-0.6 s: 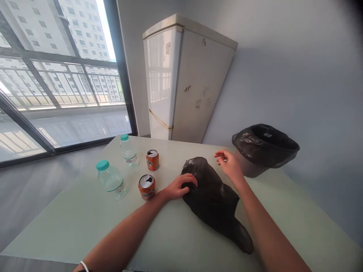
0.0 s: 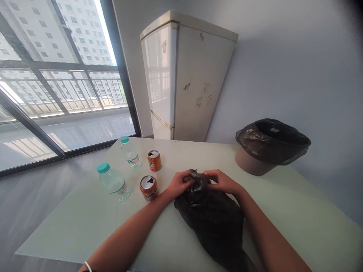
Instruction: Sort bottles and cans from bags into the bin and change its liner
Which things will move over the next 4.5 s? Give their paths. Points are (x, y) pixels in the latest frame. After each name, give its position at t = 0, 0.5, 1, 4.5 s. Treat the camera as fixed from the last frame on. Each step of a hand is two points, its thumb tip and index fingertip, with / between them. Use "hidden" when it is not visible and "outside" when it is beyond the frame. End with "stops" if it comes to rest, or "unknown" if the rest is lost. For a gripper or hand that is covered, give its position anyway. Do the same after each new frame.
left hand: (197, 179)/(195, 174) (192, 175)/(191, 171) (196, 181)/(196, 173) (196, 181)/(190, 165)
right hand: (207, 185)/(208, 183) (206, 184)/(199, 178) (203, 169)/(200, 158) unknown

